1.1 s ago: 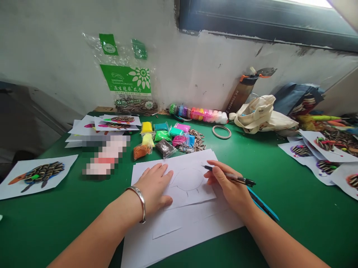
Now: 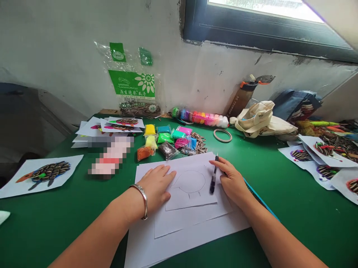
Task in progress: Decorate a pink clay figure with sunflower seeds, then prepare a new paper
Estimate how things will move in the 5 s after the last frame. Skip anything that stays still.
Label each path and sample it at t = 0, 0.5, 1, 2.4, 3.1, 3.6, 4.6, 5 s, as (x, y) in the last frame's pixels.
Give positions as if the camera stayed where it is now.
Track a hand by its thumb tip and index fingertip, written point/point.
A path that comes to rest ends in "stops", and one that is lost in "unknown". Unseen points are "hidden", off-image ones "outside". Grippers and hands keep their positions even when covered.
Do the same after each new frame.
black pen: (214, 176) (203, 170) (214, 167) (210, 159) stops
dark brown clay packet: (168, 151) (168, 151) (168, 151) (168, 151) (164, 152) (170, 163) (171, 165) (170, 166)
left hand: (166, 194)/(175, 175) (165, 193)/(174, 177) (167, 193)/(175, 177) (167, 172)/(170, 174) (165, 167)/(167, 173) (173, 166)/(169, 147) (177, 167)/(176, 167) (178, 168)/(177, 169)
right hand: (223, 177)/(210, 162) (201, 185)/(199, 171) (210, 173)/(207, 165) (175, 156)/(164, 151) (168, 153)/(167, 156) (179, 152)/(174, 156) (178, 162)/(179, 168) (179, 164)/(180, 168)

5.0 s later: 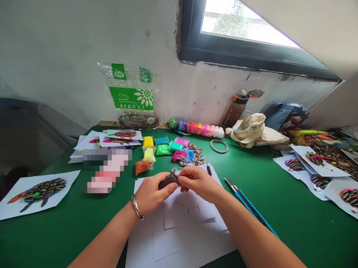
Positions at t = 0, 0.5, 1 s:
left hand: (177, 184)/(176, 184) (177, 182)/(177, 177) (175, 178)/(174, 174)

